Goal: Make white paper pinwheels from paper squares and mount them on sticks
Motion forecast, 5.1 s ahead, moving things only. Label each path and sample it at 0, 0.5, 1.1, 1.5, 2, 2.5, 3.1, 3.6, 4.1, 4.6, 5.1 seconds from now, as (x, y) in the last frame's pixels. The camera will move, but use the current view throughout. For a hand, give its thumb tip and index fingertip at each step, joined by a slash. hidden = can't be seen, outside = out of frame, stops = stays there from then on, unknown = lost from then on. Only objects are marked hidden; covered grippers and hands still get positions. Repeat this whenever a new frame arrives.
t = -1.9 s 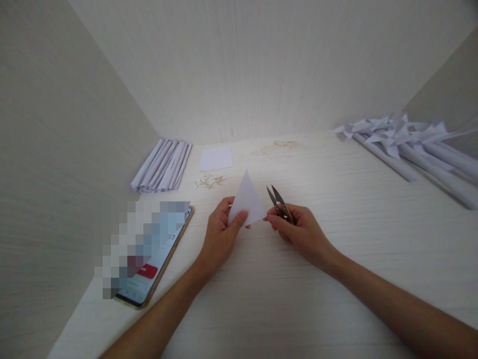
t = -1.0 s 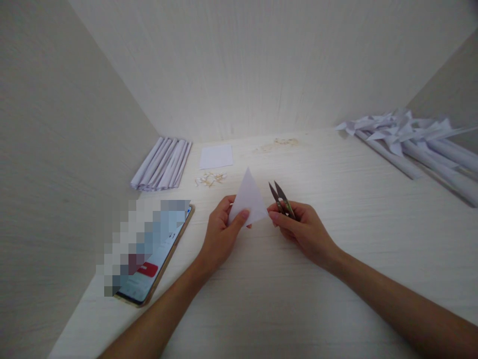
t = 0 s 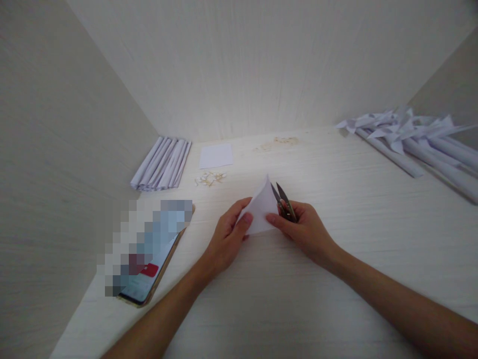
white paper square: (260, 209) (249, 207) (271, 218) (261, 213) (254, 206) (249, 214) (253, 207) (236, 174) (255, 159) (255, 161) (260, 157)
metal thread snips: (285, 203) (286, 204) (305, 192) (301, 194) (301, 195) (294, 196) (304, 192) (296, 194) (289, 202) stops
left hand: (253, 213)/(257, 213) (245, 203)/(249, 207) (256, 222)/(235, 238) (236, 197)/(233, 210) (243, 204)/(240, 208) (240, 201)/(242, 199) (251, 213)/(247, 218) (248, 194)/(245, 206) (269, 176)/(268, 176) (269, 179)/(271, 182) (271, 181)/(273, 183)
right hand: (266, 215)/(283, 224) (266, 215)/(283, 222) (284, 202)/(302, 211) (284, 206)/(293, 205) (279, 208)/(293, 213) (274, 211)/(288, 220) (285, 197)/(296, 210) (277, 205)/(287, 213) (290, 191)/(278, 209) (285, 196)/(277, 212) (288, 198)/(287, 221)

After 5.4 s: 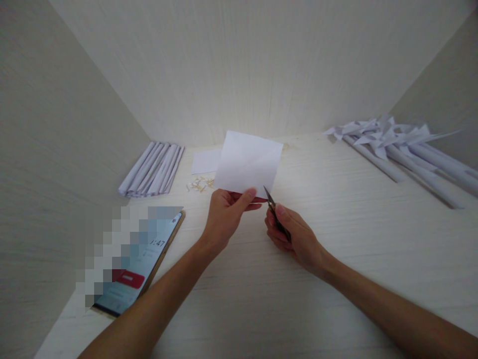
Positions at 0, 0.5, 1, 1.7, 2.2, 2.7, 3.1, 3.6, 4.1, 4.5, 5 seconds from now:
white paper square: (249, 165) (248, 166) (249, 166) (249, 166) (250, 167) (250, 170) (248, 172) (243, 174) (248, 174) (245, 173) (243, 172)
left hand: (260, 189)/(262, 190) (260, 189)/(263, 191) (260, 189)/(263, 192) (261, 191)/(264, 193) (261, 191)/(264, 193) (260, 191)/(262, 193) (258, 191)/(256, 189) (253, 190)/(249, 176) (256, 192)/(253, 180) (255, 191)/(253, 180) (252, 190)/(250, 177)
right hand: (275, 204)/(276, 227) (273, 204)/(275, 228) (274, 206)/(276, 229) (273, 206)/(275, 228) (272, 206)/(275, 229) (273, 207)/(277, 230) (272, 207)/(278, 231) (271, 208)/(277, 232) (272, 207)/(268, 227) (273, 204)/(262, 217) (270, 205)/(263, 219)

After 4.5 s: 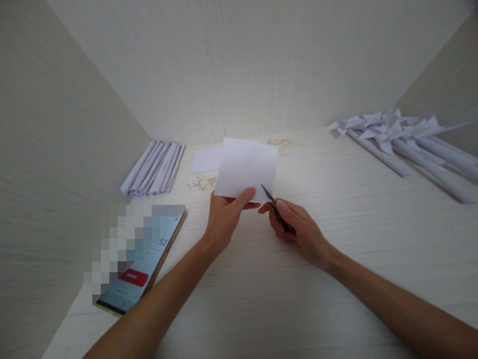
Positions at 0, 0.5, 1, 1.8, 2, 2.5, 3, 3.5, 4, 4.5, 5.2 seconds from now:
white paper square: (246, 171) (244, 169) (249, 172) (250, 173) (250, 173) (250, 174) (250, 174) (250, 176) (251, 177) stops
left hand: (257, 188)/(254, 177) (253, 187)/(251, 174) (258, 191)/(254, 175) (258, 191)/(257, 180) (259, 191)/(257, 180) (260, 192)/(256, 179) (260, 192)/(257, 180) (260, 193)/(259, 186) (260, 194)/(260, 189) stops

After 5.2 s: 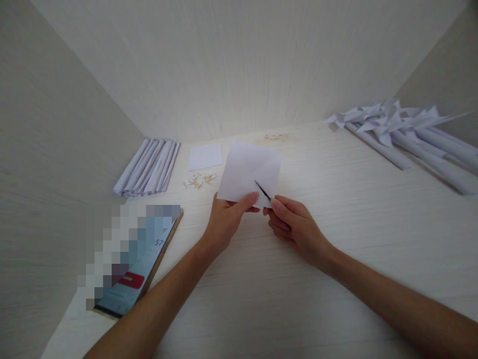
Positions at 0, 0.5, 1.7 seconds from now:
white paper square: (250, 175) (250, 175) (230, 185)
metal thread snips: (272, 202) (271, 201) (288, 190)
left hand: (259, 194)/(259, 188) (260, 194)/(259, 189) (228, 194)/(222, 186)
right hand: (269, 200)/(268, 215) (269, 200)/(268, 215) (272, 197)/(276, 201)

